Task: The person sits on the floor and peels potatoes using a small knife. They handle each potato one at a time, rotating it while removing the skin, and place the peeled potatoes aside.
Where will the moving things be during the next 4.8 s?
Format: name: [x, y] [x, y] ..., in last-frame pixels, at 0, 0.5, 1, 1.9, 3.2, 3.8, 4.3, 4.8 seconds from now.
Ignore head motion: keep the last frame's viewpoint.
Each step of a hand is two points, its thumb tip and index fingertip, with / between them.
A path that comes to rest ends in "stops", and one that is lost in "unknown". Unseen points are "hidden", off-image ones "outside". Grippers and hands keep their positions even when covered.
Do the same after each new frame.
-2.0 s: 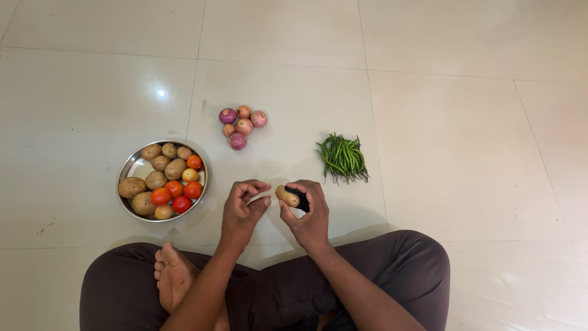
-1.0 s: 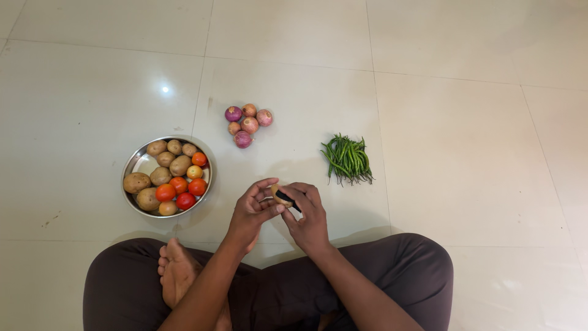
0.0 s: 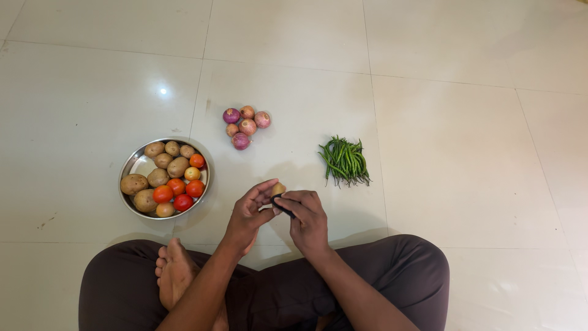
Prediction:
oval potato: [277, 191] [274, 189] [281, 205] [273, 193] [278, 201] [277, 198] [272, 189] [277, 192]
black scrub pad: [284, 208] [278, 209] [287, 191] [275, 203] [286, 197] [284, 194] [281, 205] [276, 203]
left hand: [277, 210]/[278, 182] [274, 207]/[270, 180] [282, 220]/[282, 189] [273, 212]/[271, 182] [274, 210]/[278, 183] [274, 207]/[277, 184] [268, 201]/[270, 178] [277, 206]/[281, 186]

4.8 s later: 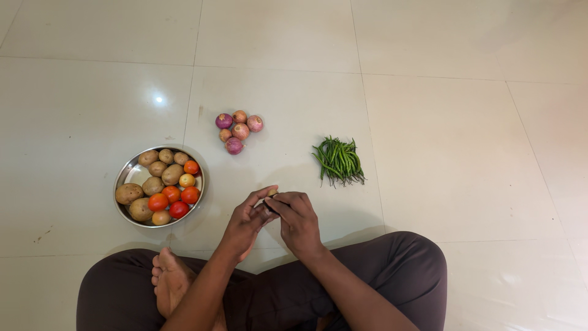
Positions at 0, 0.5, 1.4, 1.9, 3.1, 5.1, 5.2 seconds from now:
oval potato: [272, 195] [272, 204] [268, 204] [272, 201] [33, 239] outside [6, 323]
black scrub pad: [271, 206] [279, 200] [278, 193] [283, 200] hidden [272, 240] [278, 225]
left hand: [272, 209]/[275, 188] [276, 215]/[276, 193] [271, 206]/[272, 196] [273, 211]/[273, 197] [61, 246]/[23, 239] outside [7, 324]/outside
right hand: [280, 208]/[269, 198] [288, 203]/[276, 192] [284, 208]/[272, 197] [287, 203]/[278, 188] [267, 266]/[262, 261] [274, 242]/[267, 235] [276, 226]/[274, 220]

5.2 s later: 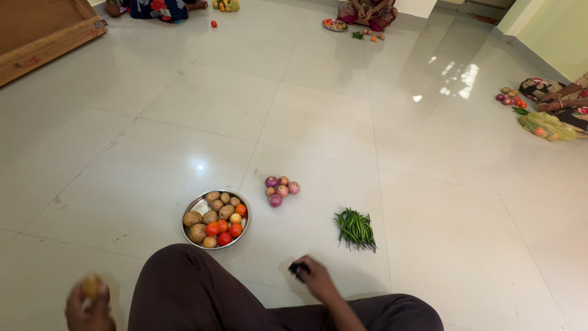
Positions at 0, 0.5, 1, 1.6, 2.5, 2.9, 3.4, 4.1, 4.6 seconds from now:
oval potato: [91, 286] [283, 222] [306, 232] [316, 231] [318, 236] [317, 237] [320, 239] [320, 238] [317, 232]
black scrub pad: [299, 269] [330, 227] [328, 226] [326, 233] [322, 235] [325, 237] [330, 237] [329, 237] [324, 233]
left hand: [93, 286]/[62, 278] [281, 214]/[282, 212] [325, 235]/[316, 234] [319, 240]/[318, 220] [318, 249]/[320, 226] stops
right hand: [297, 270]/[295, 265] [336, 228]/[329, 216] [328, 226]/[330, 219] [326, 239]/[324, 226] [328, 240]/[321, 228] [325, 241]/[322, 226] [330, 238]/[326, 225] [331, 239]/[325, 224] [326, 240]/[320, 228]

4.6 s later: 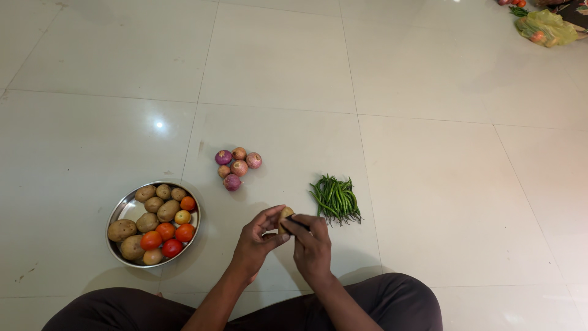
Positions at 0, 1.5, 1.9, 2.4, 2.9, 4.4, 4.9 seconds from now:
black scrub pad: [293, 223] [296, 222] [287, 232] [276, 235] [296, 223] [290, 235] [296, 232]
left hand: [288, 238]/[285, 209] [287, 234]/[284, 214] [278, 227]/[275, 220] [266, 222]/[264, 216] [289, 244]/[280, 219] [282, 235]/[275, 208] [287, 235]/[285, 206]
right hand: [297, 231]/[286, 219] [298, 224]/[291, 208] [291, 234]/[285, 219] [281, 242]/[276, 224] [298, 227]/[289, 211] [293, 237]/[285, 221] [296, 232]/[287, 219]

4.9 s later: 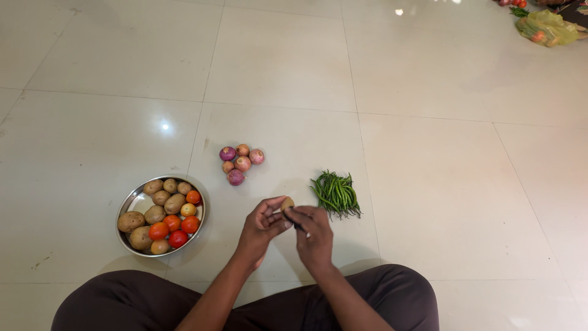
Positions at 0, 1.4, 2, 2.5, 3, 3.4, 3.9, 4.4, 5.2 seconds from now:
oval potato: [287, 205] [279, 215] [274, 220] [270, 215] [278, 218] [273, 217] [273, 213] [279, 215] [269, 208]
black scrub pad: [297, 222] [294, 216] [286, 217] [291, 222] [296, 218] [284, 220] [292, 220] [295, 218] [367, 189]
left hand: [289, 225]/[287, 198] [284, 226]/[279, 208] [282, 231]/[275, 214] [281, 226]/[270, 205] [288, 230]/[278, 210] [284, 227]/[276, 209] [282, 223]/[275, 206] [282, 220]/[278, 209] [273, 216]/[263, 204]
right hand: [297, 222]/[288, 209] [301, 218]/[290, 205] [297, 221]/[284, 209] [290, 221]/[286, 211] [300, 217]/[292, 204] [293, 224]/[284, 212] [295, 221]/[289, 210] [295, 218]/[290, 208] [369, 187]/[360, 177]

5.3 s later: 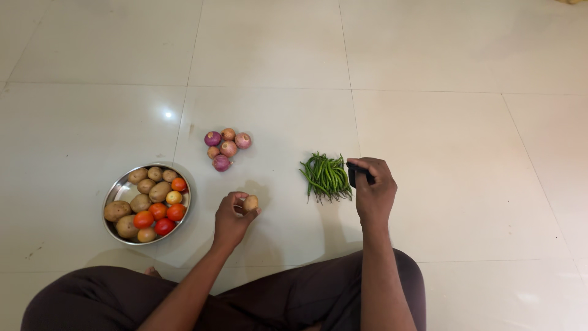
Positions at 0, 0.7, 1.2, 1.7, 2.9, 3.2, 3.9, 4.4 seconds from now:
oval potato: [251, 202] [277, 174] [269, 163] stops
black scrub pad: [356, 175] [359, 176] [345, 177] [340, 178] stops
dark purple onion: [212, 139] [212, 139] [212, 139] [199, 143] [187, 148] stops
small orange onion: [228, 134] [228, 134] [228, 134] [215, 138] [202, 140] stops
pink onion: [243, 141] [243, 141] [243, 141] [230, 143] [217, 137] stops
light purple onion: [221, 163] [221, 163] [221, 163] [221, 163] [221, 163] [221, 163] [202, 167] [202, 162]
left hand: [258, 210]/[247, 197] [279, 182]/[272, 167] [261, 154]/[239, 135] [235, 152]/[221, 135] [196, 143]/[184, 134] [190, 164]/[168, 159] [206, 153]/[182, 161] [274, 171]/[264, 150]
right hand: [360, 170]/[350, 161] [361, 172]/[352, 162] [348, 172]/[338, 163] [344, 175]/[334, 166] stops

